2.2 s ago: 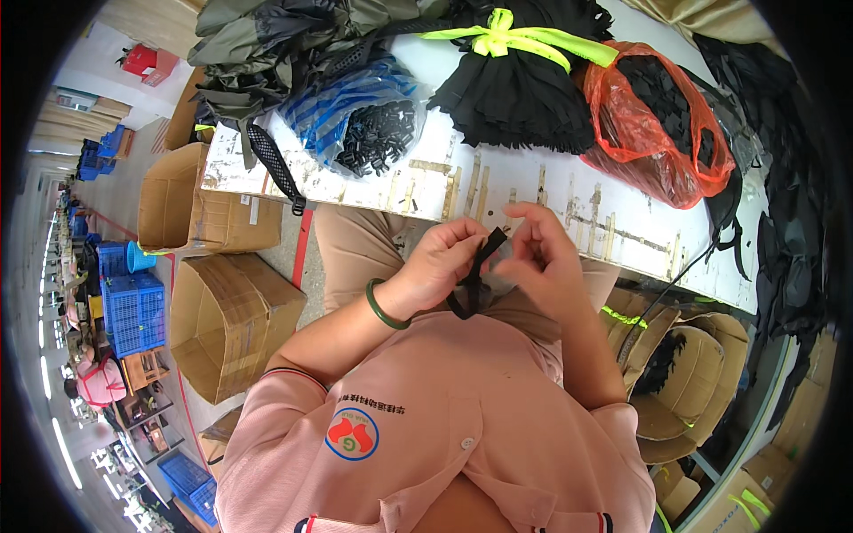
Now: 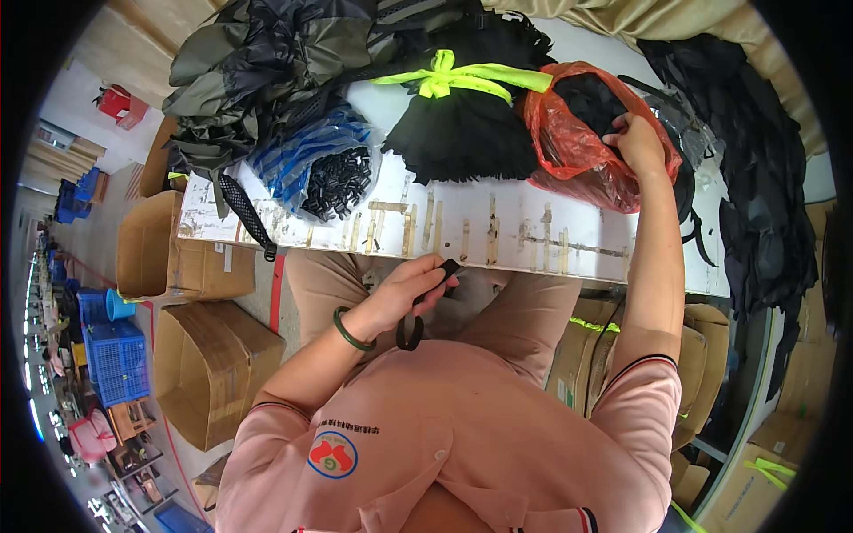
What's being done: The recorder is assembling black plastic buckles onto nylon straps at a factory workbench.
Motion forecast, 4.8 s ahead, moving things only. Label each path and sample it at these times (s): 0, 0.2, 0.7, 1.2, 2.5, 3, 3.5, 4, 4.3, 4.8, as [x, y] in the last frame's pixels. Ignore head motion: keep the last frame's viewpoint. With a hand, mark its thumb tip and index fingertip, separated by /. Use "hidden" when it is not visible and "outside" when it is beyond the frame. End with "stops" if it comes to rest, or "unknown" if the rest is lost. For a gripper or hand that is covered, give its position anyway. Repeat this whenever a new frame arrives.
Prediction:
black nylon strap with buckle: [416, 309] [412, 312] [410, 319] [410, 326] [436, 303] [424, 271] [430, 269] [435, 279] [425, 306] [452, 318]
small black fabric loop: hidden [614, 128] [482, 241] [452, 277] [447, 254] [452, 255] [457, 257] [450, 273] hidden hidden
left hand: [441, 272]/[449, 287] [442, 274]/[450, 287] [443, 277]/[444, 284] [441, 288]/[444, 287] [438, 261]/[440, 252] [441, 267]/[439, 254] [446, 274]/[447, 262] [452, 295]/[451, 289] [447, 273]/[453, 271] [449, 289]/[452, 279]
right hand: [610, 139]/[618, 128] [616, 130]/[622, 122] [503, 238]/[497, 229] [470, 286]/[459, 273] [453, 279]/[455, 265] [455, 268]/[456, 264] [468, 261]/[467, 263] [470, 291]/[475, 279] [459, 290]/[462, 283] [467, 271]/[471, 269]

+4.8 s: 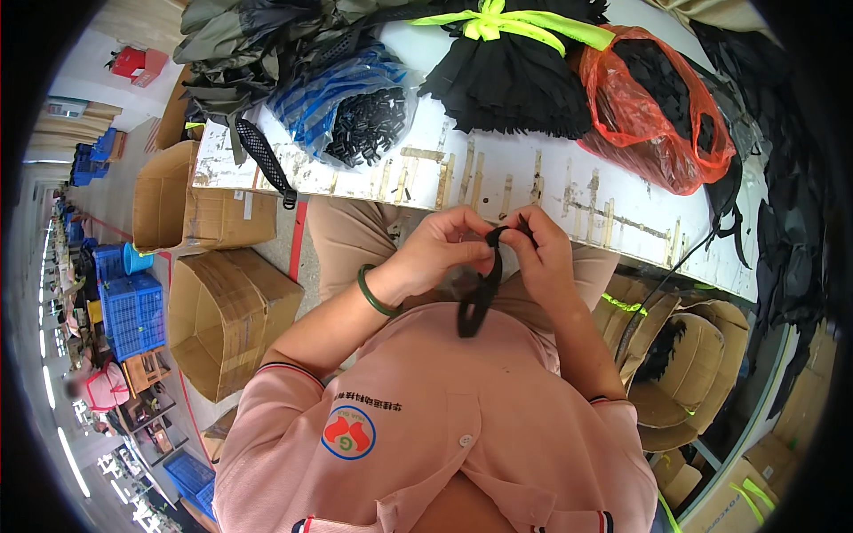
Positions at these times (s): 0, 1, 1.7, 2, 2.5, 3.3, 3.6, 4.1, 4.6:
black nylon strap with buckle: [488, 282] [490, 244] [502, 252] hidden hidden hidden hidden hidden hidden
black nylon strap: hidden hidden hidden hidden hidden [485, 208] [473, 238] [479, 228] [490, 241]
black plastic buckle: hidden hidden hidden hidden hidden [387, 136] [389, 136] [468, 192] [478, 203]
left hand: [488, 250]/[492, 240] [485, 255]/[488, 250] [484, 190]/[476, 182] [502, 112]/[488, 97] [505, 104]/[501, 94] [395, 145]/[388, 130] [394, 150]/[391, 133] [464, 198]/[469, 189] [470, 210]/[473, 199]
right hand: [510, 233]/[514, 230] [519, 239]/[528, 235] [490, 260]/[500, 245] [467, 263]/[474, 252] [480, 221]/[478, 226] [483, 213]/[487, 211] [469, 229]/[477, 230] [482, 212]/[485, 220] [495, 207]/[495, 216]

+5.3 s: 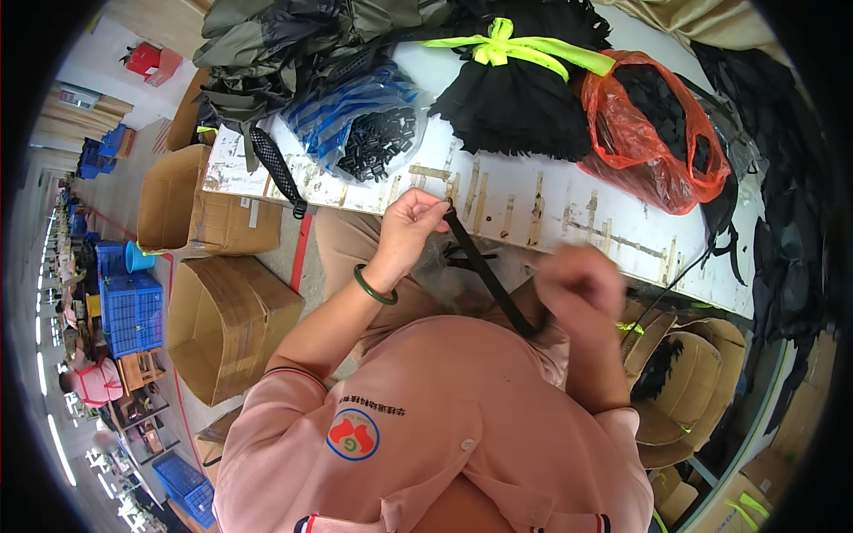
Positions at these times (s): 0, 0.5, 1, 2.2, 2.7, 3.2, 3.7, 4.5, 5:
black nylon strap: [490, 277] [484, 263] [474, 267] [454, 279] [463, 282] [447, 288] [444, 287] [448, 276] [468, 286]
black plastic buckle: [448, 209] [485, 236] [488, 249] hidden hidden hidden hidden hidden hidden
left hand: [450, 210]/[447, 210] [473, 243]/[475, 233] [473, 269]/[478, 261] [483, 257]/[485, 267] [482, 261]/[482, 269] [482, 253]/[479, 257] [475, 252]/[472, 257] [485, 244]/[481, 249] [502, 256]/[502, 257]
right hand: [535, 290]/[546, 287] [489, 248]/[495, 255] [499, 244]/[501, 243] [642, 166]/[643, 161] [677, 151]/[685, 144] [677, 142]/[679, 135] [667, 138]/[668, 131] [689, 121]/[696, 120] [515, 265]/[521, 258]

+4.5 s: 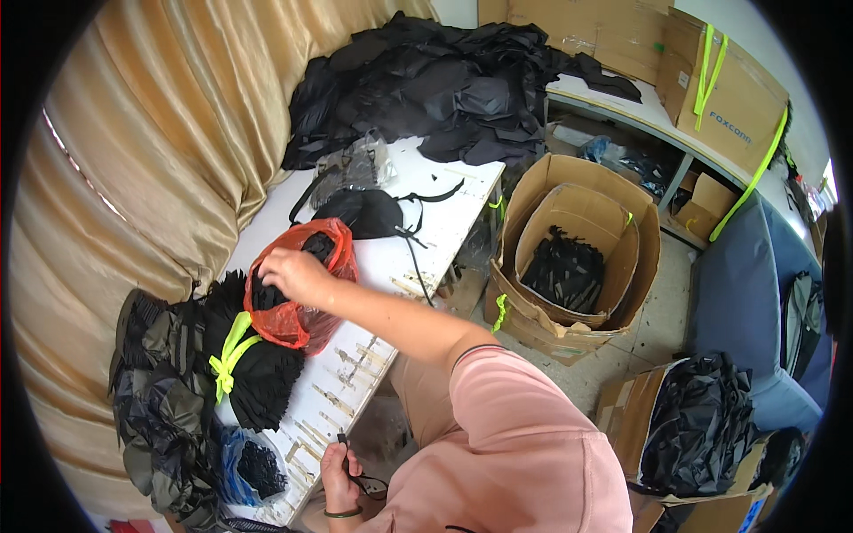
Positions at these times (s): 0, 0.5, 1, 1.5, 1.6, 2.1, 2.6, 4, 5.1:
black nylon strap: [355, 477] [358, 471] [364, 475] [360, 487] [360, 489] [358, 478] [354, 477] [330, 465] [327, 460]
small black fabric loop: hidden [348, 432] [356, 437] [353, 452] [354, 455] hidden hidden [305, 441] [306, 437]
left hand: [341, 445]/[345, 449] [346, 441]/[349, 441] [356, 449]/[359, 449] [348, 460]/[354, 464] [350, 462]/[355, 466] [348, 460]/[351, 463] [336, 453]/[334, 449] [310, 450]/[304, 444] [312, 447]/[308, 443]
right hand: [269, 285]/[269, 277] [349, 438]/[345, 433] [364, 441]/[357, 436] [358, 454]/[350, 448] [358, 457]/[352, 451] [355, 460]/[351, 456] [339, 451]/[334, 449] [320, 455]/[316, 443] [318, 439]/[312, 428]

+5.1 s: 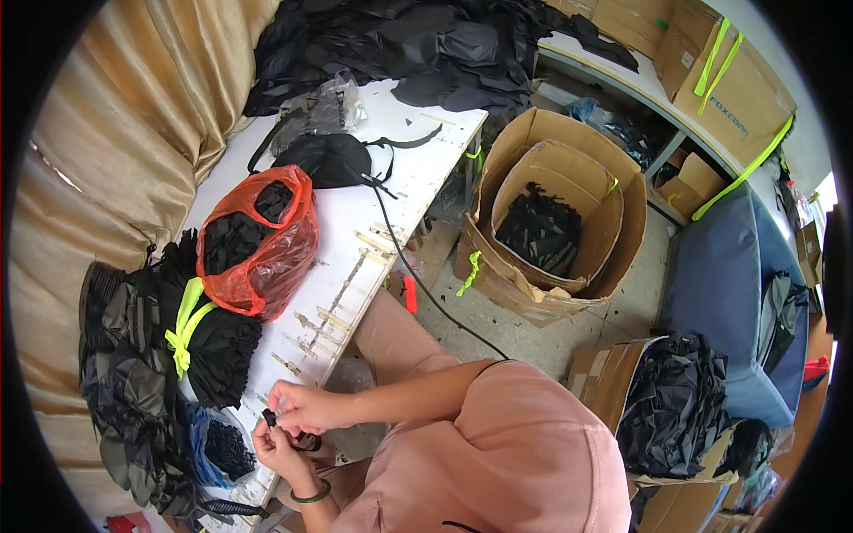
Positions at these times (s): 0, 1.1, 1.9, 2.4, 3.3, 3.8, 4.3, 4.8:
black nylon strap: [293, 441] [287, 422] [290, 441] [291, 439] [320, 447] [326, 449] [324, 450] [319, 435]
small black fabric loop: [269, 417] [284, 411] [289, 418] [287, 414] [321, 437] [308, 423] hidden hidden
left hand: [277, 426]/[272, 422] [291, 420]/[285, 415] [293, 428]/[283, 426] [292, 426]/[283, 424] [329, 449]/[326, 439] [318, 430]/[319, 427] [314, 434]/[310, 426] [317, 429]/[320, 429]
right hand: [281, 420]/[274, 407] [300, 429]/[298, 420] [300, 427]/[297, 416] [294, 423]/[296, 418] [315, 429]/[322, 424] [320, 423]/[318, 416] stops

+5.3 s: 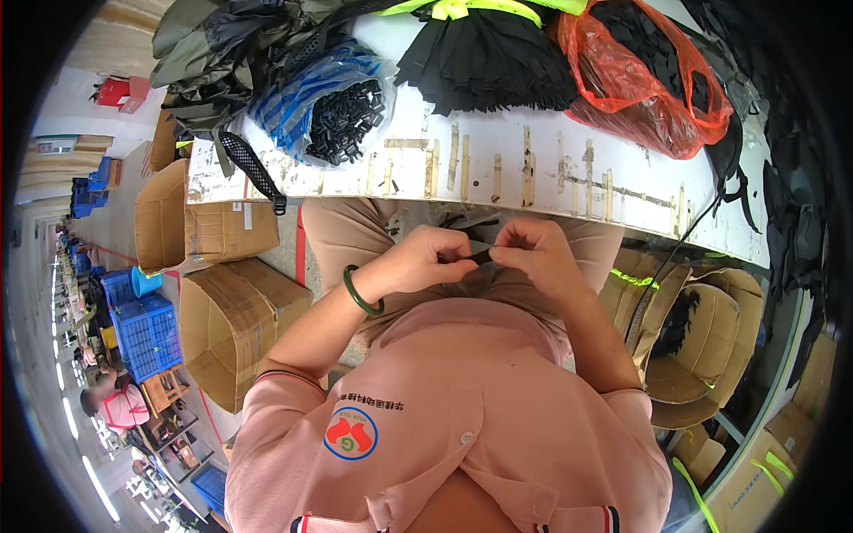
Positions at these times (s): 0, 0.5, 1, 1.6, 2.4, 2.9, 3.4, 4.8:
black nylon strap: [477, 256] [491, 250] [452, 232] hidden hidden hidden hidden hidden
black nylon strap: hidden hidden hidden hidden [473, 139] [554, 137] [481, 195] [478, 235]
left hand: [472, 272]/[461, 267] [491, 263]/[492, 270] [459, 246]/[461, 222] [490, 226]/[493, 218] [475, 195]/[495, 202] [419, 185]/[427, 169] [393, 139]/[384, 119] [448, 200]/[451, 196]
right hand: [494, 257]/[502, 256] [524, 230]/[525, 236] [518, 197]/[527, 193] [533, 62]/[543, 50] [493, 191]/[482, 189] [542, 107]/[533, 104] [473, 201]/[487, 202] [471, 210]/[478, 219]

